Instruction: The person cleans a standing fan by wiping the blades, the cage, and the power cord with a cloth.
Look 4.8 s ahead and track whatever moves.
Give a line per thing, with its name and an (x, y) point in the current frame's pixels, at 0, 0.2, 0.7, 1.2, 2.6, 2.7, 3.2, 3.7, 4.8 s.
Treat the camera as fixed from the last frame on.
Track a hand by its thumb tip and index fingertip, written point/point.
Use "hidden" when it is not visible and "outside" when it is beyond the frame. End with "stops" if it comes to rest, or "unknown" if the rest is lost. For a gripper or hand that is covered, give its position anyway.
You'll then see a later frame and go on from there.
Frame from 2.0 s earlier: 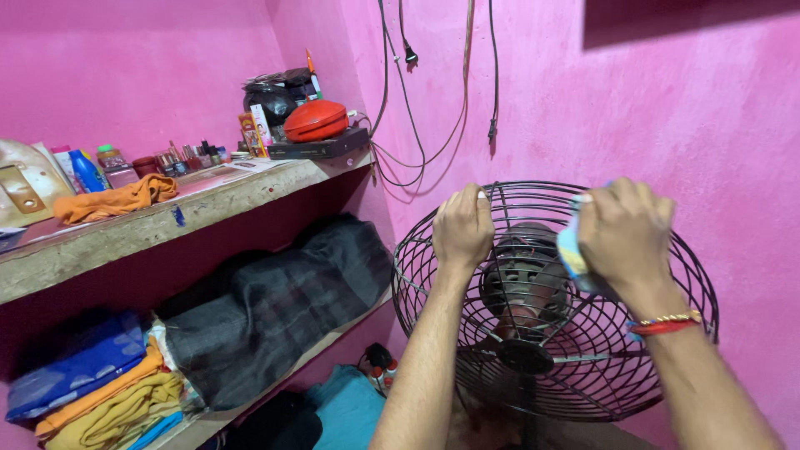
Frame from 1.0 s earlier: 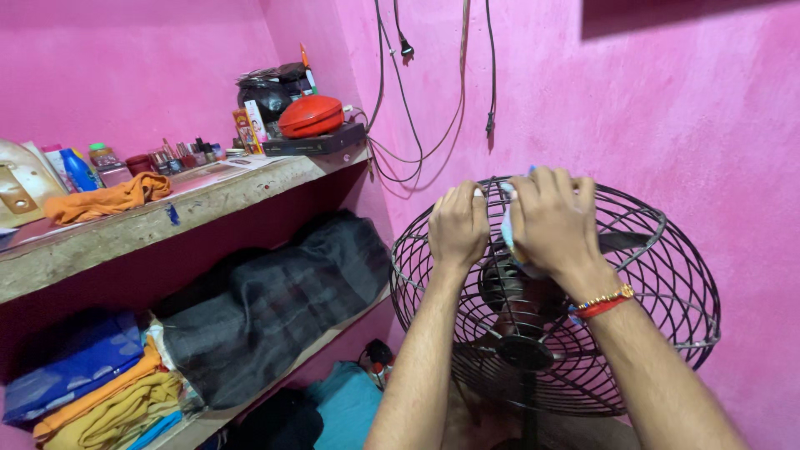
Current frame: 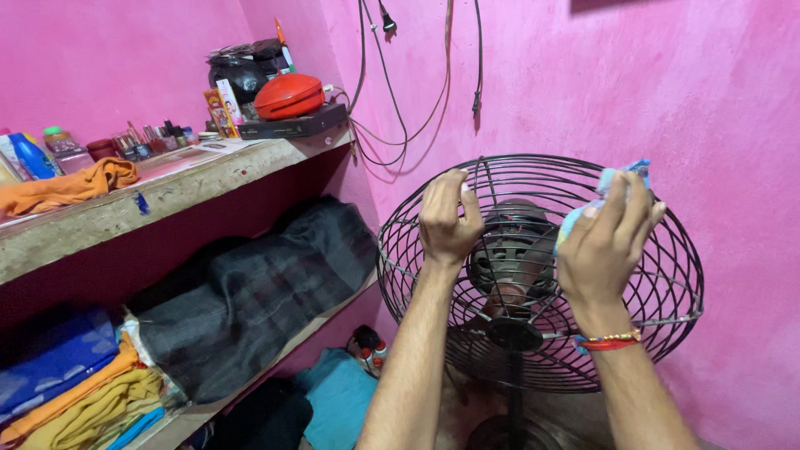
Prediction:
pastel multicolored cloth: (602, 198) (557, 177) (536, 186) (606, 184) (508, 157) (503, 166) (601, 202) (514, 161) (511, 180)
left hand: (463, 186)/(463, 170) (462, 191)/(463, 173) (468, 201)/(464, 189) (464, 206)/(458, 180) (461, 206)/(458, 197) stops
right hand: (590, 210)/(612, 180) (539, 204)/(548, 170) (533, 213)/(532, 178) (584, 212)/(600, 175) (485, 196)/(481, 156) (490, 199)/(483, 166) (605, 208)/(609, 194) (472, 206)/(478, 167) (492, 224)/(491, 194)

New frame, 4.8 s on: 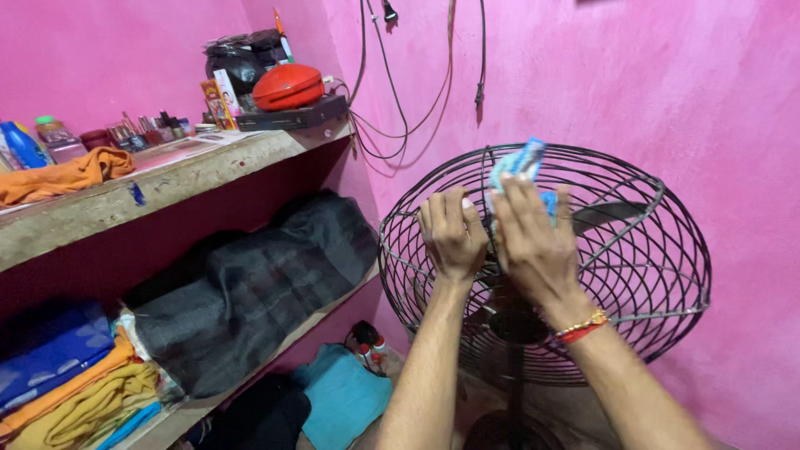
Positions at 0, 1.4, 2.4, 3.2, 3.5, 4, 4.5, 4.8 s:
pastel multicolored cloth: (520, 172) (614, 209) (568, 200) (616, 201) (551, 205) (563, 209) (552, 218) (533, 210)
left hand: (466, 201)/(465, 192) (468, 211)/(461, 190) (473, 213)/(464, 189) (476, 219)/(475, 209) (470, 222)/(472, 209) (460, 233)/(466, 212) stops
right hand: (499, 218)/(499, 188) (594, 224)/(606, 209) (543, 220)/(545, 202) (593, 226)/(599, 205) (524, 232)/(530, 207) (546, 238)/(549, 217) (530, 247)/(520, 215) (526, 235)/(511, 213)

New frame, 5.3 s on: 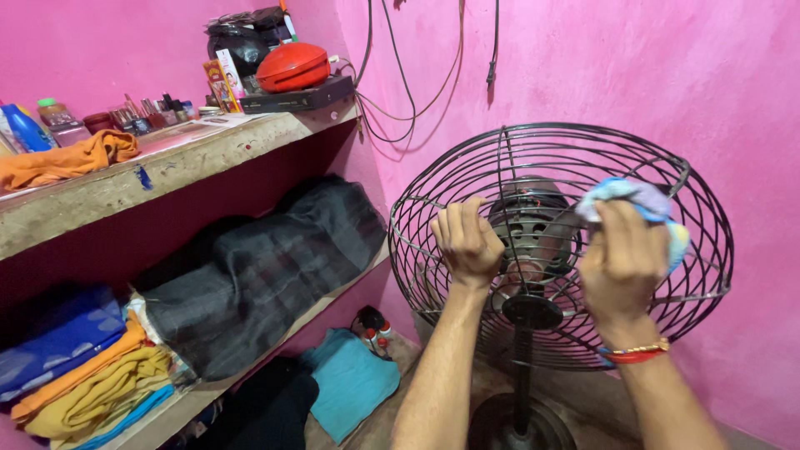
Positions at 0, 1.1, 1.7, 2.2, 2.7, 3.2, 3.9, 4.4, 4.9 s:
pastel multicolored cloth: (630, 206) (604, 219) (619, 217) (578, 208) (600, 216) (607, 219) (597, 234) (547, 219) (544, 241)
left hand: (477, 218)/(480, 199) (481, 218)/(482, 199) (478, 218)/(479, 199) (479, 216)/(479, 196) (481, 220)/(482, 201) (478, 220)/(477, 200) (492, 242)/(484, 217) (493, 229)/(486, 218) (495, 233)/(491, 226)
right hand: (605, 229)/(600, 206) (565, 229)/(564, 207) (590, 234)/(595, 219) (540, 229)/(535, 202) (586, 245)/(581, 214) (583, 235)/(579, 209) (578, 283)/(571, 242) (540, 227)/(537, 196) (530, 265)/(527, 238)

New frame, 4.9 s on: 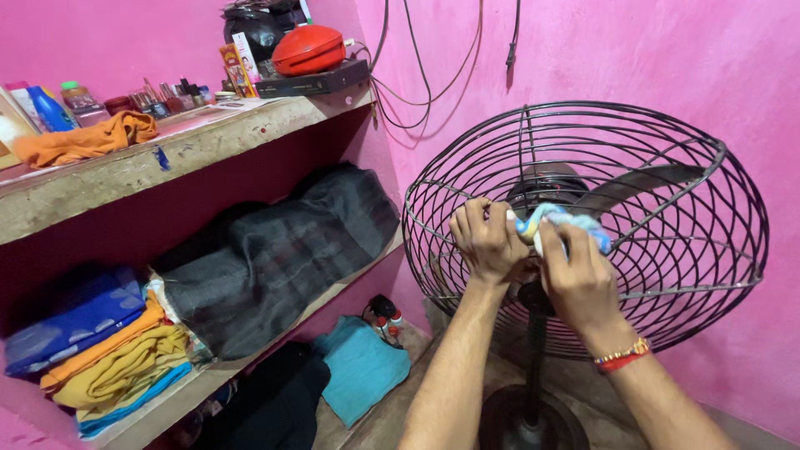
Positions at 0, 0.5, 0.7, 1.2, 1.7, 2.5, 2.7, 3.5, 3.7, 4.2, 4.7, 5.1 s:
pastel multicolored cloth: (561, 224) (561, 201) (536, 162) (561, 223) (564, 204) (562, 252) (563, 247) (584, 220) (565, 265) (639, 170) (577, 259) (652, 293)
left hand: (510, 214)/(506, 207) (511, 210)/(504, 208) (510, 214)/(503, 212) (511, 215)/(507, 211) (511, 211)/(505, 213) (508, 211)/(503, 211) (508, 211)/(503, 209) (509, 212)/(503, 214) (510, 212)/(503, 213) (508, 211)/(499, 210) (504, 217)/(499, 205) (553, 239)/(547, 203)
right hand: (545, 248)/(544, 220) (543, 208)/(538, 183) (544, 157)/(541, 138) (551, 256)/(540, 221) (549, 212)/(543, 184) (544, 284)/(540, 257) (536, 269)/(544, 248) (564, 254)/(585, 216) (548, 301)/(558, 270) (654, 174)/(664, 146) (567, 299)/(569, 266) (676, 290)/(705, 250)

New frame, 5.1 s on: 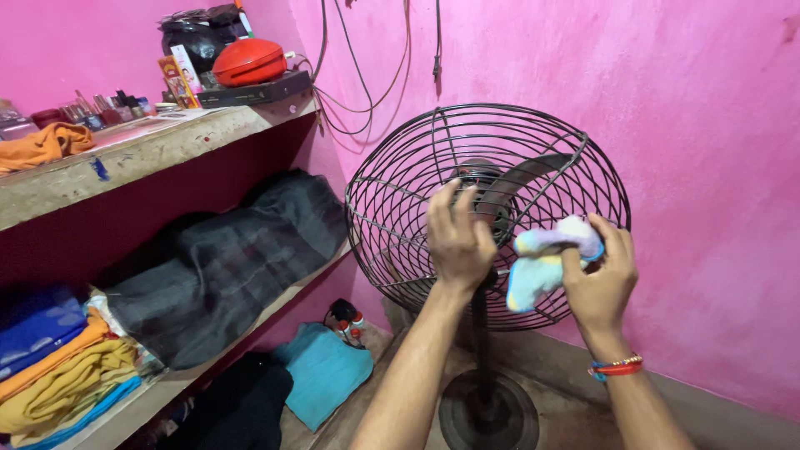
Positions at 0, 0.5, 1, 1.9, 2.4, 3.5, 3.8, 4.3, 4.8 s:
pastel multicolored cloth: (550, 256) (556, 232) (623, 133) (560, 195) (584, 171) (576, 173) (542, 240) (559, 179) (565, 179)
left hand: (468, 218)/(459, 187) (517, 192)/(516, 170) (531, 183)/(516, 174) (528, 186)/(513, 184) (529, 186)/(514, 184) (534, 185)/(516, 181) (527, 182)/(517, 182) (520, 183)/(514, 177) (519, 183)/(511, 179)
right hand: (567, 251)/(583, 216) (529, 246)/(548, 210) (624, 120)/(657, 85) (554, 218)/(562, 201) (579, 175)/(592, 164) (574, 199)/(577, 176) (525, 261)/(524, 247) (562, 193)/(576, 165) (548, 199)/(561, 169)

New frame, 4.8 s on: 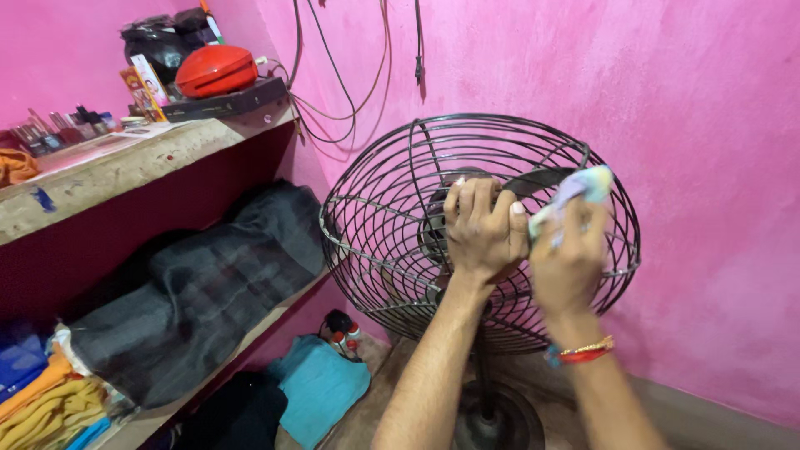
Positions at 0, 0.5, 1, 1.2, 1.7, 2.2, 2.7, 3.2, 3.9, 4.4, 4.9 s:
pastel multicolored cloth: (572, 198) (559, 247) (551, 219) (530, 238) (575, 210) (534, 236) (583, 264) (600, 218) (597, 216) (581, 261) (609, 205)
left hand: (520, 205)/(511, 199) (498, 230)/(509, 203) (501, 226)/(496, 196) (498, 226)/(496, 194) (497, 229)/(498, 199) (499, 227)/(496, 196) (517, 228)/(513, 197) (551, 241)/(554, 212) (567, 233)/(551, 223) (572, 232)/(551, 224) (571, 227)/(549, 228)
right hand: (553, 220)/(568, 187) (567, 239)/(576, 218) (556, 211)/(559, 189) (518, 252)/(526, 231) (577, 190)/(587, 195) (515, 265)/(521, 240) (574, 274)/(595, 254) (562, 241)/(606, 211) (591, 236)/(609, 206) (561, 271)/(581, 261) (608, 232)/(627, 201)

